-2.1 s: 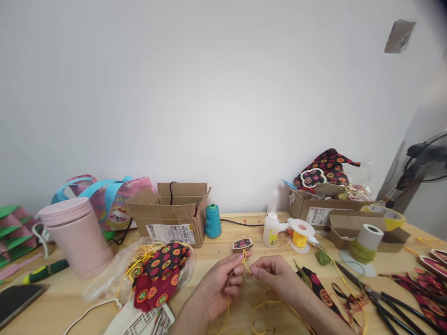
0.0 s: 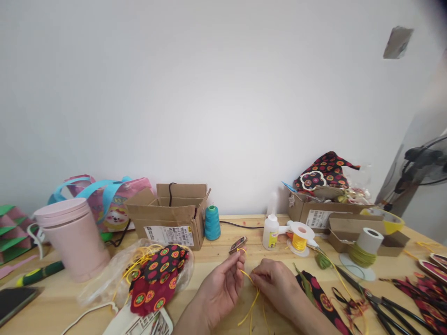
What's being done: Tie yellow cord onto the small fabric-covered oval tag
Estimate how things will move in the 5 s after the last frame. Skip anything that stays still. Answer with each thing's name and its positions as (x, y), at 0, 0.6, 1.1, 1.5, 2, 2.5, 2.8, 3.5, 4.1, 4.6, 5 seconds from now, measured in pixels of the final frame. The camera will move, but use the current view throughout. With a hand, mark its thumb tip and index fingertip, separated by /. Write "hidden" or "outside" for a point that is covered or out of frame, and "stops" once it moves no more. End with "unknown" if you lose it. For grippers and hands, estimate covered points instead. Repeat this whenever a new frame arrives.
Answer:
small fabric-covered oval tag: (238, 245) (231, 242) (231, 246) (229, 241) (229, 238) (225, 238) (228, 238) (225, 243) (226, 246) (224, 247) (233, 257)
short yellow cord: (244, 274) (236, 260) (238, 263) (223, 265) (213, 275) (212, 281) (215, 283) (222, 275) (227, 269) (227, 274) (238, 277)
long yellow cord: (254, 300) (264, 295) (276, 297) (284, 301) (320, 316) (353, 330) (353, 330) (340, 292) (346, 286) (310, 267) (257, 271)
left hand: (237, 254)/(242, 249) (232, 251)/(233, 245) (237, 249)/(239, 249) (228, 247)/(231, 244) (217, 244)/(219, 240) (216, 242)/(218, 241) (219, 244)/(222, 244) (224, 247)/(233, 240) (241, 250)/(250, 252) (239, 249)/(250, 251) (257, 265)/(263, 275)
right hand: (255, 275)/(259, 292) (255, 269)/(250, 260) (267, 246)/(262, 247) (279, 245)/(273, 243) unknown

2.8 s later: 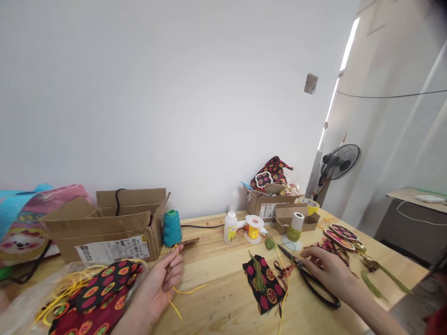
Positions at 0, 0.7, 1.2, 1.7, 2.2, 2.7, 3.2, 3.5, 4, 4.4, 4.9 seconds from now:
small fabric-covered oval tag: (188, 242) (185, 247) (186, 250) (183, 252) (192, 259) (184, 256) (186, 265) (182, 262) (175, 258) (175, 264) (144, 279)
short yellow cord: (173, 290) (181, 280) (187, 273) (186, 277) (196, 276) (174, 286) (166, 276) (166, 271) (170, 283) (179, 279) (159, 263)
long yellow cord: (286, 290) (276, 264) (279, 258) (255, 249) (215, 266) (193, 285) (178, 286) (179, 284) (192, 278) (230, 248) (191, 255)
large black scissors: (309, 273) (309, 273) (309, 273) (309, 273) (309, 273) (321, 274) (313, 268) (307, 264) (311, 268) stops
thin frayed fabric scrap: (284, 272) (284, 272) (284, 272) (284, 272) (284, 272) (284, 272) (290, 270) (294, 268) stops
left hand: (179, 250)/(181, 248) (184, 251)/(193, 243) (201, 251)/(210, 250) (198, 250)/(209, 249) (215, 260)/(221, 269) (203, 259)/(207, 271) (188, 252)/(198, 257) (190, 252)/(198, 262) (192, 252)/(204, 257) (200, 252)/(214, 260) (180, 240)/(184, 253)
right hand: (302, 256)/(300, 258) (272, 245)/(265, 246) (272, 225)/(266, 223) (251, 208)/(242, 196) unknown

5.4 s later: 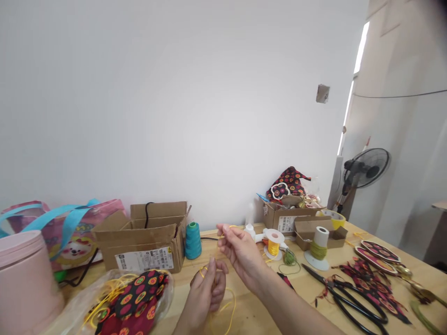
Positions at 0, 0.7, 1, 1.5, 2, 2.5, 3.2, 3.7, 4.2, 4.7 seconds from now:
small fabric-covered oval tag: (198, 276) (208, 278) (206, 271) (202, 258) hidden hidden (193, 260) (216, 264) stops
short yellow cord: (203, 273) (215, 275) (215, 282) (217, 300) (216, 300) (212, 299) hidden hidden hidden hidden
long yellow cord: (220, 264) (227, 270) (236, 275) (217, 266) (217, 270) (213, 270) (209, 267) (227, 259) stops
large black scissors: (342, 291) (342, 291) (342, 291) (345, 293) (357, 288) (345, 280) (387, 275) (384, 257) (386, 262) (414, 269)
thin frayed fabric scrap: (323, 295) (323, 295) (323, 295) (323, 295) (329, 288) (324, 287) (346, 283) (359, 264) (364, 271) (369, 278)
left hand: (216, 256)/(222, 280) (225, 264)/(226, 280) (218, 258)/(220, 271) (206, 253)/(206, 270) (201, 248)/(200, 268) (192, 256)/(192, 267) (202, 252)/(200, 269) unknown
right hand: (223, 226)/(217, 228) (226, 248)/(219, 261) (226, 272)/(220, 272) (350, 307)/(339, 292) (372, 303)/(362, 288) (344, 274)/(334, 271) (400, 291)/(375, 282) (386, 270)/(359, 268) (378, 278)/(366, 278) (420, 288)/(382, 278)

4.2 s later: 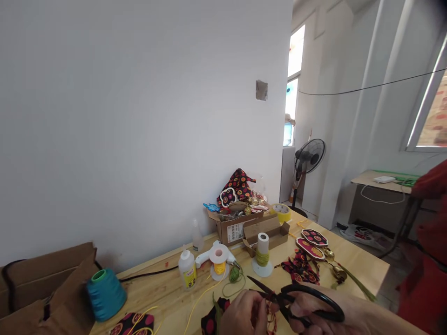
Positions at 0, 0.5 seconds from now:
large black scissors: (297, 301) (321, 298)
thin frayed fabric scrap: (280, 311) (292, 303)
right hand: (295, 311)/(288, 309) (329, 313)/(303, 299)

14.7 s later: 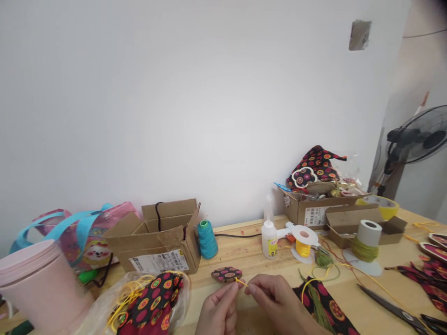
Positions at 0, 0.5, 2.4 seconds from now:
small fabric-covered oval tag: (226, 274) (228, 273) (254, 259)
long yellow cord: (243, 284) (252, 284) (258, 309)
left hand: (239, 282)/(241, 293) (240, 281)/(242, 292) (257, 299)/(261, 290)
right hand: (249, 284)/(247, 301) (259, 281)/(253, 291) (261, 263)/(257, 269)

